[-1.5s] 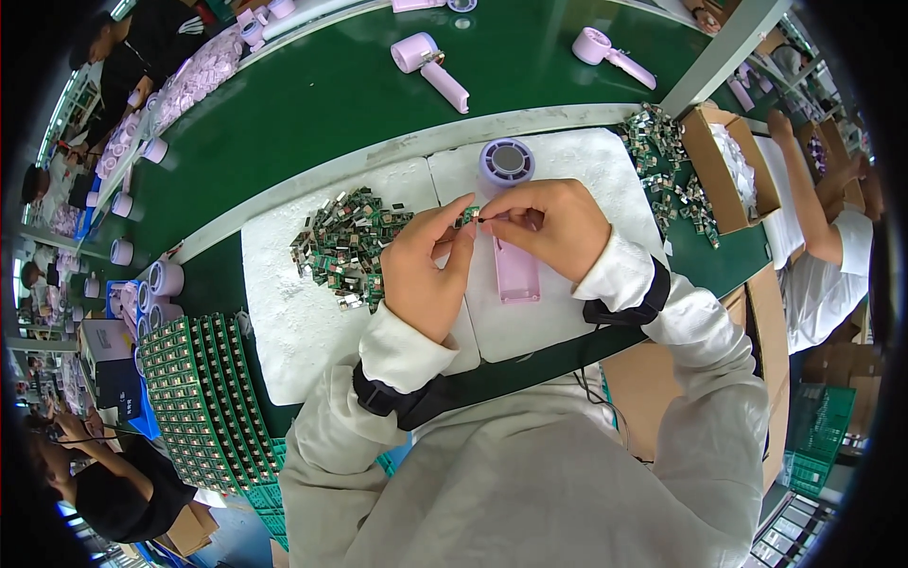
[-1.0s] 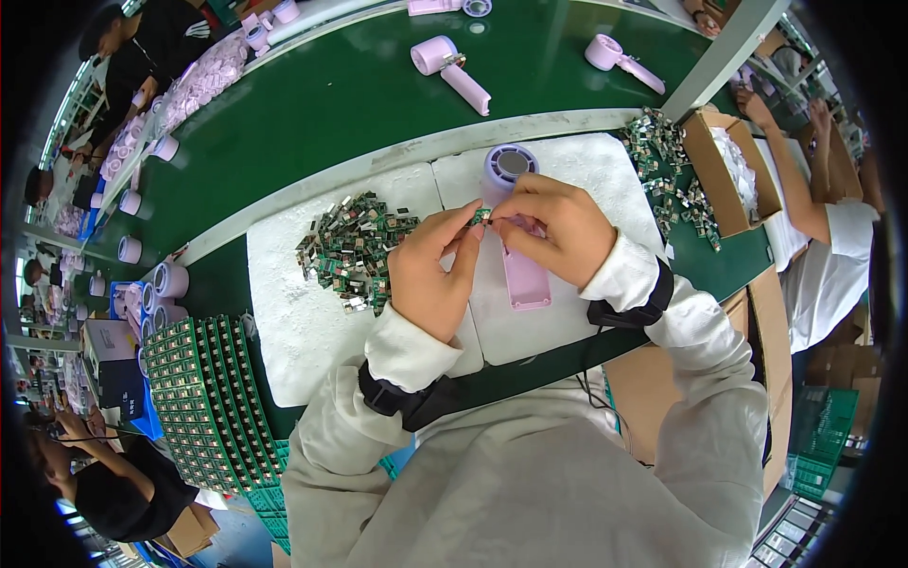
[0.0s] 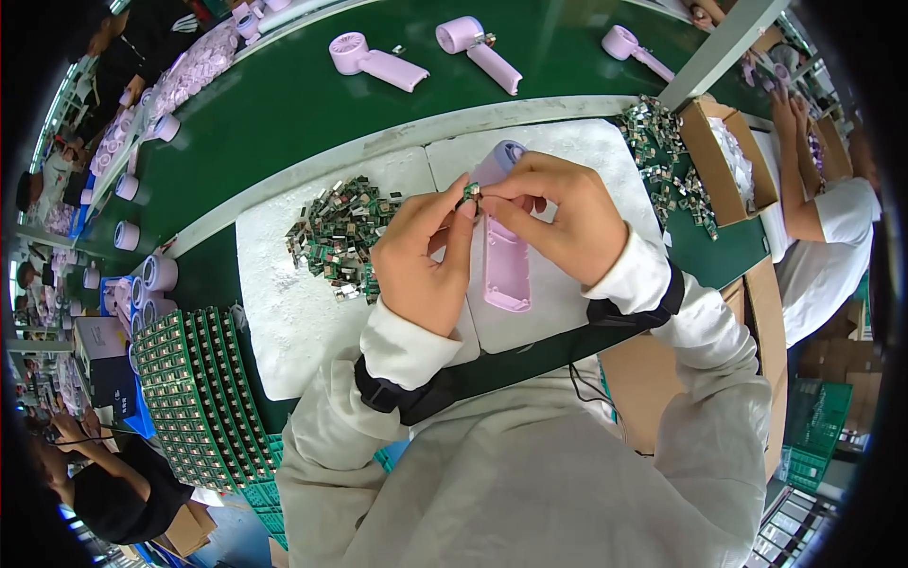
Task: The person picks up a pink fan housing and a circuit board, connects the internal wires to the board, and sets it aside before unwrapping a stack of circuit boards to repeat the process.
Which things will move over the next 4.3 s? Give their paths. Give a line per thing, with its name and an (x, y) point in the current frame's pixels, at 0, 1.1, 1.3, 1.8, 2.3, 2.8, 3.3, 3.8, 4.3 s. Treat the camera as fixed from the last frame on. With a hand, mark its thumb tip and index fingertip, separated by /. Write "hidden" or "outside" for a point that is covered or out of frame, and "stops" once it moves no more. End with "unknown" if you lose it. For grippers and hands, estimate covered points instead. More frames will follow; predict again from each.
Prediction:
pink fan housing: (505, 227) (535, 232) (538, 232) (543, 227) (548, 221) (541, 222) (534, 223) (518, 151) (443, 32)
small green circuit board: (471, 195) (494, 219) (494, 223) (507, 218) (517, 219) (508, 214) (517, 223) (468, 116) (427, 43)
left hand: (470, 216)/(469, 179) (488, 224)/(491, 200) (487, 224)/(490, 200) (498, 231)/(503, 203) (504, 238)/(514, 206) (499, 235)/(502, 198) (497, 237)/(501, 199) (428, 225)/(423, 204) (461, 233)/(471, 212)
right hand: (504, 216)/(494, 201) (513, 220)/(509, 208) (515, 228)/(506, 215) (534, 217)/(534, 204) (545, 220)/(542, 208) (530, 218)/(530, 207) (534, 226)/(530, 210) (504, 138)/(467, 103) (441, 144)/(437, 130)

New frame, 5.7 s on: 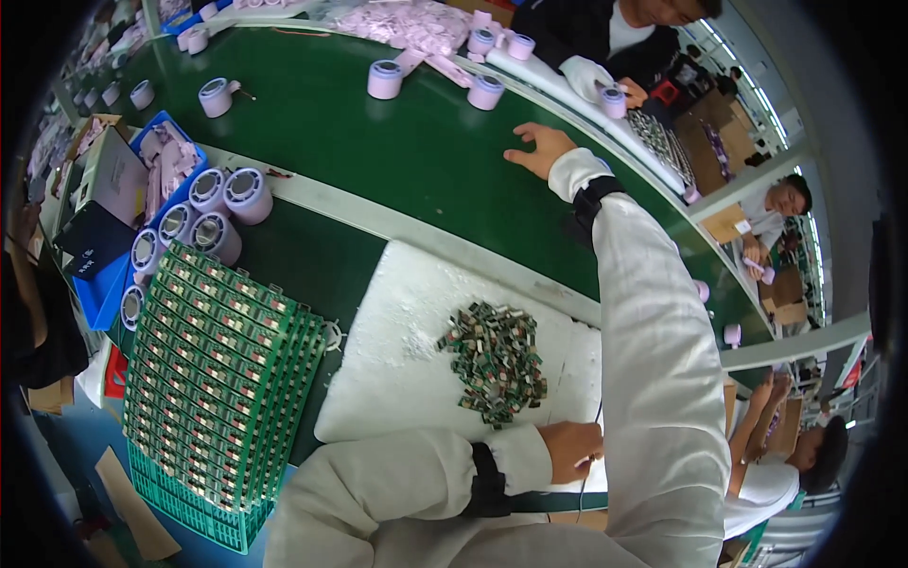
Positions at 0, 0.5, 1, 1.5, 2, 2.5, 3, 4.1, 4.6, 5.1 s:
pink fan housing: (467, 81) (518, 99) (733, 421) (681, 487) (642, 464) (624, 466) stops
small green circuit board: hidden hidden (624, 412) (641, 469) (623, 500) (637, 466) (643, 466) (637, 464) (630, 455) (630, 459)
left hand: (588, 464)/(593, 455) (571, 483)/(574, 476) (577, 411)/(587, 389) (581, 444)/(592, 427) (562, 496)/(578, 487) (581, 457)/(590, 443) (570, 453)/(583, 438) (584, 459)/(609, 448) (582, 444)/(589, 431) (581, 444)/(587, 432)
right hand: (503, 156)/(517, 134) (493, 118)/(523, 112) (694, 458)/(722, 421) (622, 450)/(637, 425) (588, 463)/(589, 450) (576, 467)/(582, 457) (575, 465)/(583, 454) (585, 467)/(590, 457) (587, 468)/(596, 452) (588, 455)/(597, 444)

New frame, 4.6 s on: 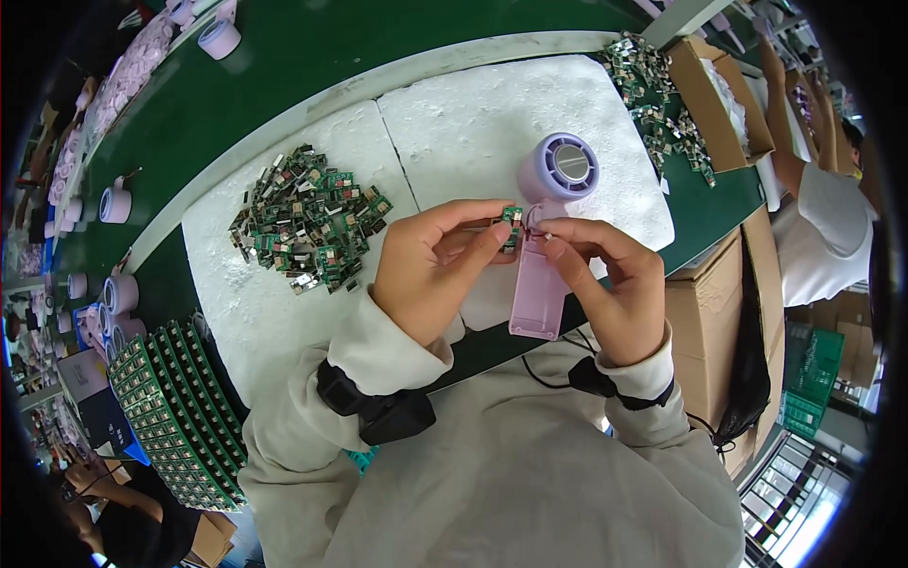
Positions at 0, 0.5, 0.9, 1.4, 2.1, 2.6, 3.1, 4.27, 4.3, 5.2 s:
pink fan housing: (546, 236) (550, 234) (548, 236) (557, 237) (547, 249) (553, 247) (515, 84) outside stops
small green circuit board: (509, 224) (508, 227) (508, 223) (515, 223) (549, 234) (556, 237) hidden outside stops
pink fan housing: (221, 31) (221, 31) (221, 31) (221, 31) (221, 31) (221, 31) (221, 31) (303, 6) (306, 18) (604, 248)
small green circuit board: hidden hidden hidden hidden hidden hidden hidden (394, 189) (392, 193) (537, 246)
left hand: (503, 234)/(511, 207) (504, 235)/(513, 211) (503, 235)/(508, 210) (510, 242)/(517, 209) (509, 259)/(543, 222) (517, 270)/(536, 221) (399, 208)/(392, 198) (418, 210)/(412, 174) (416, 210)/(410, 173) (543, 273)/(552, 238)
right hand: (549, 260)/(547, 228) (539, 240)/(541, 217) (546, 232)/(546, 213) (549, 240)/(551, 223) (543, 259)/(548, 251) (566, 254)/(565, 221) (527, 54)/(496, 16) (465, 41)/outside (503, 62)/(471, 10) (560, 252)/(552, 230)

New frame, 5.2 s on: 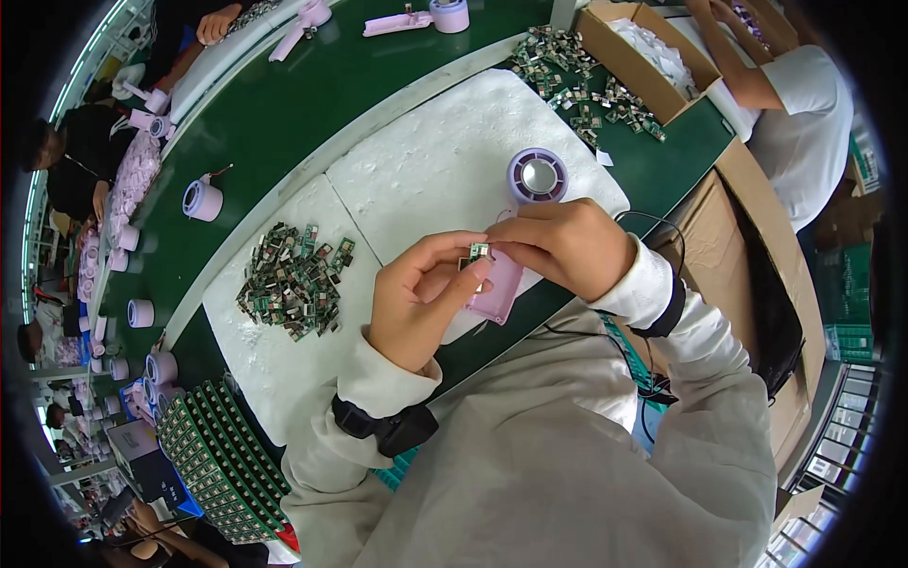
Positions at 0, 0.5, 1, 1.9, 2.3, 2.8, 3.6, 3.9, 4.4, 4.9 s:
pink fan housing: (515, 237) (509, 232) (511, 239) (478, 256) (493, 254) (476, 266) (479, 268) (487, 261) (486, 249) (473, 251)
small green circuit board: (477, 256) (459, 244) (476, 247) (480, 247) (479, 248) (482, 234) (489, 227) (497, 230) (480, 243) (484, 230)
left hand: (488, 278)/(491, 245) (466, 260)/(461, 229) (471, 262)/(469, 227) (477, 269)/(477, 235) (474, 263)/(475, 236) (481, 249)/(481, 225) (485, 242)/(486, 221) (484, 250)/(487, 224) (469, 260)/(472, 231) (475, 264)/(474, 222)
right hand: (511, 256)/(497, 237) (502, 240)/(495, 219) (507, 255)/(499, 238) (518, 264)/(502, 238) (522, 284)/(502, 269) (503, 257)/(506, 251) (521, 253)/(507, 243) (523, 248)/(520, 232) (512, 249)/(505, 235) (494, 251)/(499, 241)

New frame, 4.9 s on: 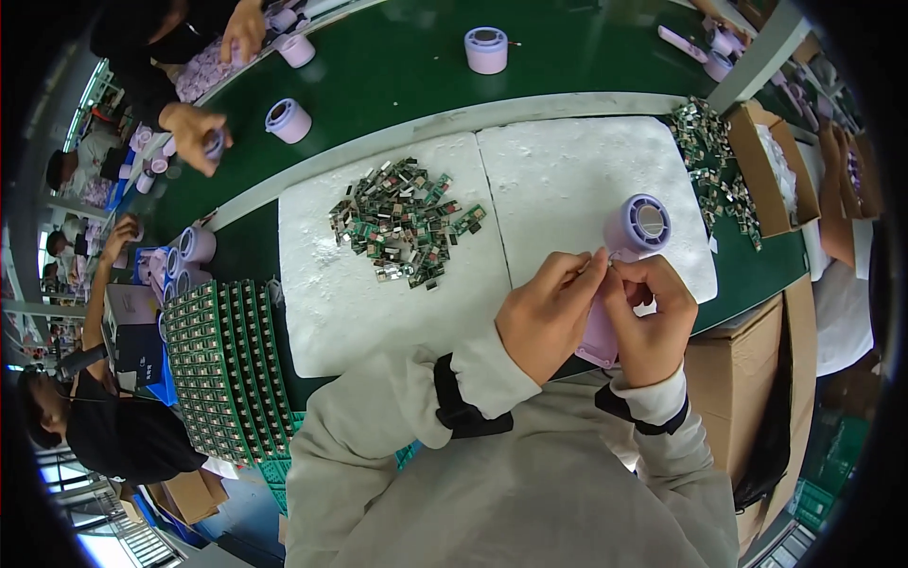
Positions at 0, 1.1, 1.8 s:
pink fan housing: (620, 281) (567, 46) (567, 38)
left hand: (585, 286)/(607, 252) (603, 292)/(605, 251) (601, 294)/(603, 280)
right hand: (605, 283)/(613, 276) (591, 85)/(605, 45) (497, 195)/(470, 176)

